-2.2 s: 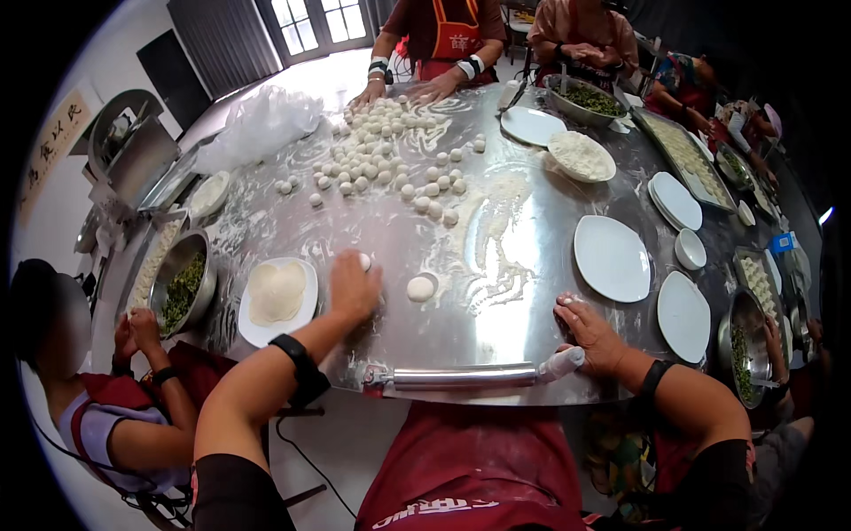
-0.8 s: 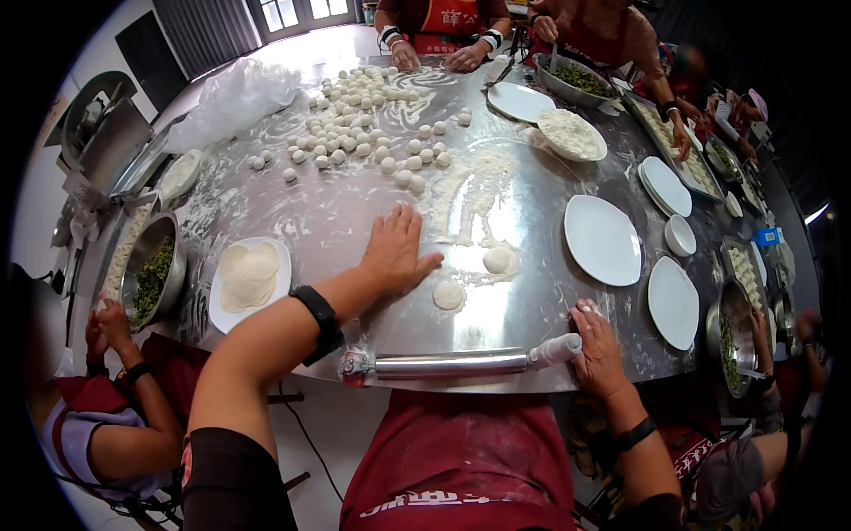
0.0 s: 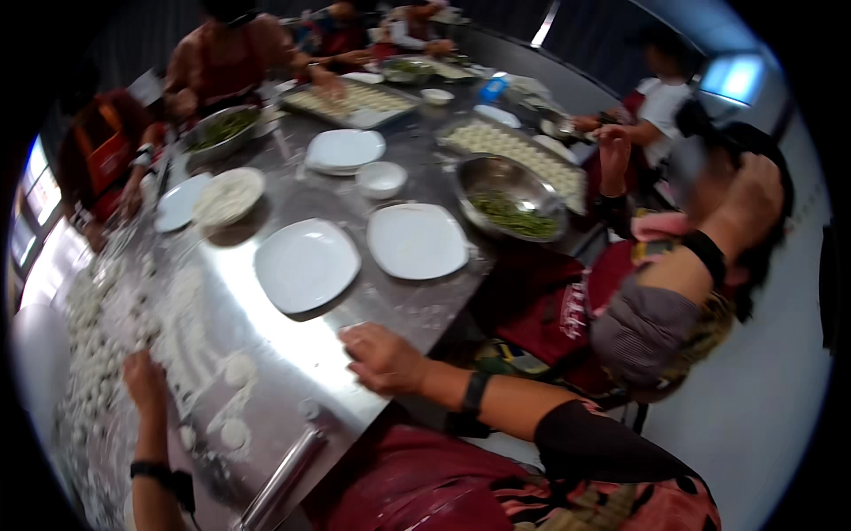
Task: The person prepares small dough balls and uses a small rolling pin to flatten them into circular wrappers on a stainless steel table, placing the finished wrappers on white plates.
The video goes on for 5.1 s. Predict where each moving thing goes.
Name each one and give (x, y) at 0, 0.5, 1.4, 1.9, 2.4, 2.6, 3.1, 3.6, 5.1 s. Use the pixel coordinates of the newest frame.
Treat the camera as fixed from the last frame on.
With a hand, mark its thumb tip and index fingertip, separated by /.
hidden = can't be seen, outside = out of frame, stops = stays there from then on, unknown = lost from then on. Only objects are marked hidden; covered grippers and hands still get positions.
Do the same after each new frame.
white dough piece: hidden (189, 478) (240, 466) stops
white dough piece: hidden hidden (150, 391) (169, 409) (188, 425) (197, 431) (223, 449) stops
left hand: (153, 368)/(146, 353) (200, 479)/(190, 469) (219, 387)/(193, 369) (177, 410)/(163, 407) (209, 447)/(167, 428) (210, 441)/(174, 419) (147, 401)/(138, 389) (168, 458)/(139, 443) (184, 473)/(172, 465)
right hand: (353, 367)/(348, 343) (372, 383)/(358, 360) (381, 396)/(371, 365) (383, 395)/(371, 368) (379, 393)/(369, 366) (380, 395)/(371, 367) (382, 396)/(373, 369) (379, 395)/(369, 367) (369, 401)/(363, 378)

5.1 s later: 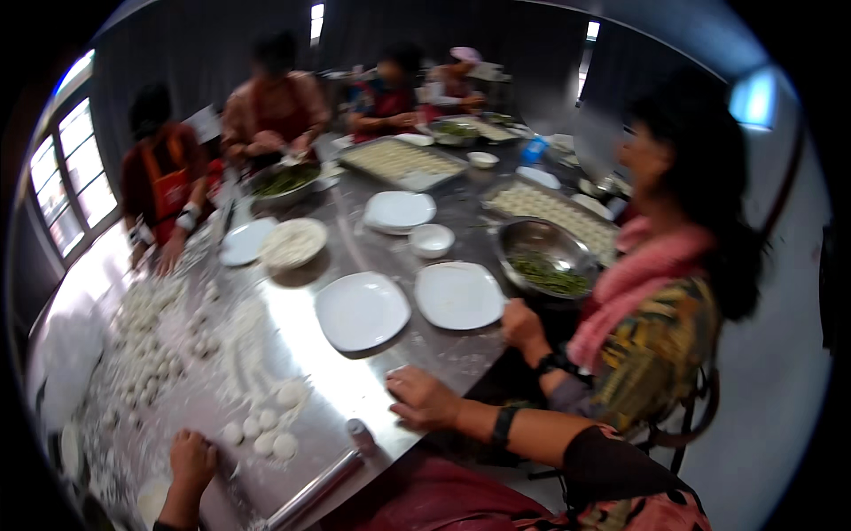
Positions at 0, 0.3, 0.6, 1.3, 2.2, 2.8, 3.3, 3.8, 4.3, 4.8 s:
white dough piece: hidden hidden hidden hidden (215, 458) (224, 461) (233, 464) stops
left hand: (211, 448)/(201, 440) (229, 433)/(205, 408) (214, 428)/(202, 410) (219, 353)/(222, 343) (207, 442)/(209, 446) (240, 433)/(215, 413) (212, 357)/(203, 342) (218, 448)/(208, 437) (241, 433)/(214, 406) (270, 425)/(265, 398)
right hand: (395, 408)/(393, 387) (403, 415)/(399, 389) (404, 412)/(400, 391) (409, 414)/(403, 391) (405, 404)/(400, 387) (401, 410)/(401, 387) (407, 414)/(403, 392) (405, 407)/(399, 386) (409, 410)/(402, 391) (388, 364)/(379, 345)

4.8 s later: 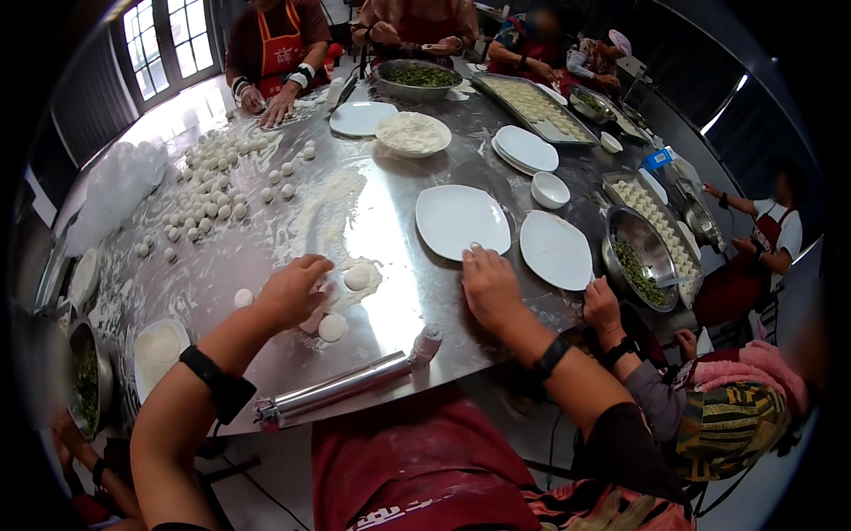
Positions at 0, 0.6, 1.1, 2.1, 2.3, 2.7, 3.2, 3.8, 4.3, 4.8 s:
steel rolling pin with handle: (343, 385) (343, 385) (343, 385) (350, 391) (352, 387) (353, 398) (357, 400) (355, 390) (354, 384) (351, 375)
white dough piece: (332, 327) (332, 327) (326, 340) (333, 322) (333, 322) (332, 321) (341, 359) (347, 359) (349, 358) (353, 350)
white dough piece: (356, 277) (356, 277) (356, 277) (329, 291) (357, 277) (347, 297) (335, 321) stops
left hand: (324, 295)/(330, 265) (357, 286)/(362, 273) (327, 329)/(317, 326) (335, 284)/(325, 284) (361, 272)/(347, 270) (331, 310)/(325, 309) (340, 351)/(338, 345) stops
right hand: (468, 278)/(469, 257) (491, 299)/(485, 282) (449, 325)/(445, 296) (424, 347)/(421, 325) (421, 343)/(418, 323) (429, 356)/(425, 336) (423, 345)/(427, 339) (416, 329)/(422, 320) (413, 322)/(419, 311) (406, 309)/(414, 296)

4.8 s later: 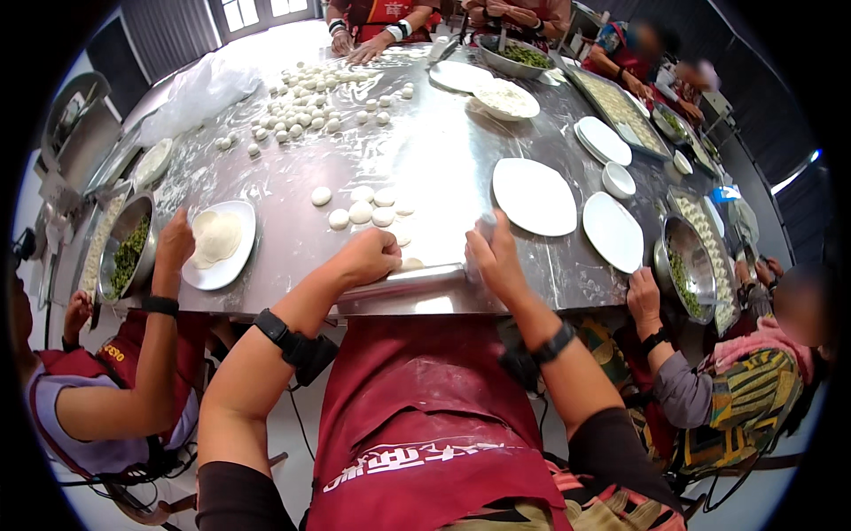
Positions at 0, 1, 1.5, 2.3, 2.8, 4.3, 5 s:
steel rolling pin with handle: (403, 281) (403, 270) (405, 269) (411, 309) (390, 306) (423, 270) (435, 296)
white dough piece: (408, 265) (414, 252) (417, 251) (452, 225) (427, 266) (437, 249) (437, 264)
left hand: (396, 262)/(392, 263) (401, 251)/(395, 252) (409, 249)/(401, 252) (446, 218)/(441, 212) (412, 259)/(404, 252) (432, 249)/(425, 250) (444, 248)/(437, 247)
right hand: (470, 233)/(479, 225) (456, 214)/(468, 205) (456, 213)/(468, 206) (472, 278)/(483, 267) (458, 277)/(474, 253) (487, 214)/(497, 206) (511, 262)/(516, 253)

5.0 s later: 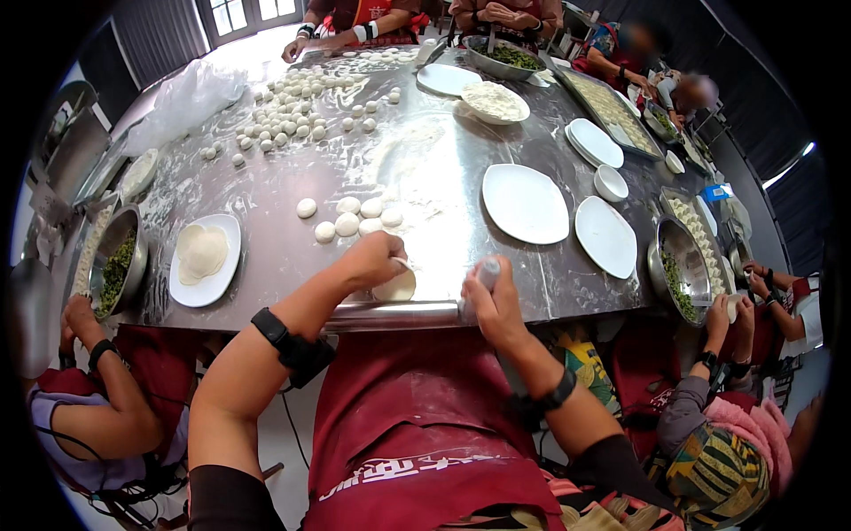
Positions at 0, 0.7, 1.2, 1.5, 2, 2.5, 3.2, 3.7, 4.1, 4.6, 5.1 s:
steel rolling pin with handle: (396, 315) (395, 317) (394, 318) (388, 283) (383, 284) (404, 317) (392, 316) (395, 316) (396, 316) (384, 314) (392, 304)
white dough piece: (395, 283) (401, 279) (398, 280) (398, 264) (389, 264) (503, 208) (524, 200) stops
white dough piece: hidden hidden hidden hidden (388, 239) (387, 243) (385, 248) (402, 249) (430, 219) (386, 268) (391, 283)
left hand: (404, 265)/(398, 264) (393, 262)/(389, 263) (393, 264)/(384, 269) (387, 259)/(383, 260) (382, 262)/(371, 265) (481, 183)/(477, 183) (383, 236)/(387, 231) (401, 247)/(396, 236) (430, 217)/(425, 209) (382, 262)/(380, 254) (381, 273)/(377, 270)
right hand: (471, 280)/(477, 270) (471, 278)/(476, 268) (468, 275)/(477, 264) (446, 229)/(458, 217) (445, 224)/(458, 214) (459, 294)/(470, 276) (463, 286)/(474, 274) (466, 288)/(476, 276) (462, 293)/(471, 279) (461, 277)/(466, 258) (464, 260)/(473, 243)

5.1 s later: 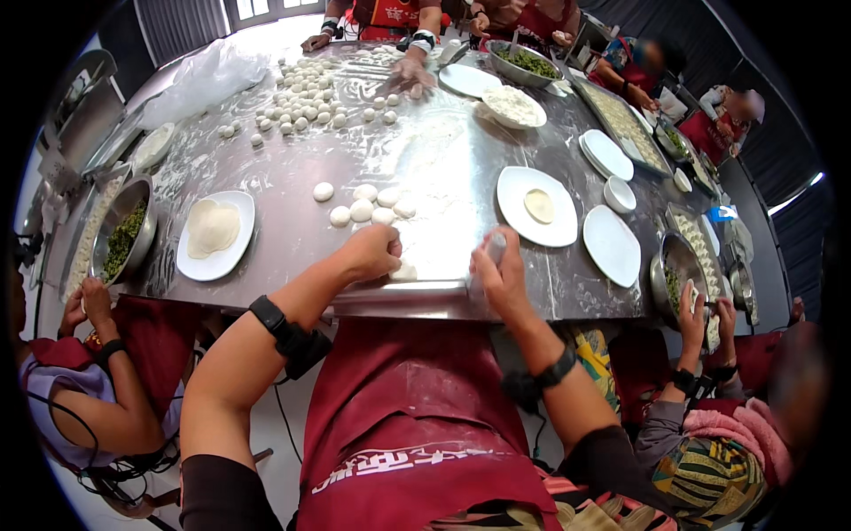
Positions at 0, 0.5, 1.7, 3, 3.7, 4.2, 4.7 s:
steel rolling pin with handle: (403, 292) (397, 276) (404, 293) (404, 304) (398, 268) (400, 273) (402, 281)
white dough piece: (403, 272) (399, 259) (417, 265) (416, 266) (415, 269) (421, 257) (420, 260)
left hand: (394, 262)/(390, 258) (397, 257)/(396, 254) (407, 259)/(402, 261) (407, 256)/(404, 256) (411, 246)/(407, 247) (413, 250)/(409, 248) (417, 253)/(410, 252)
right hand: (477, 255)/(487, 240) (463, 224)/(472, 207) (472, 248)/(482, 229) (477, 261)/(488, 244) (459, 213)/(475, 198) (463, 225)/(480, 208) (469, 238)/(484, 222)

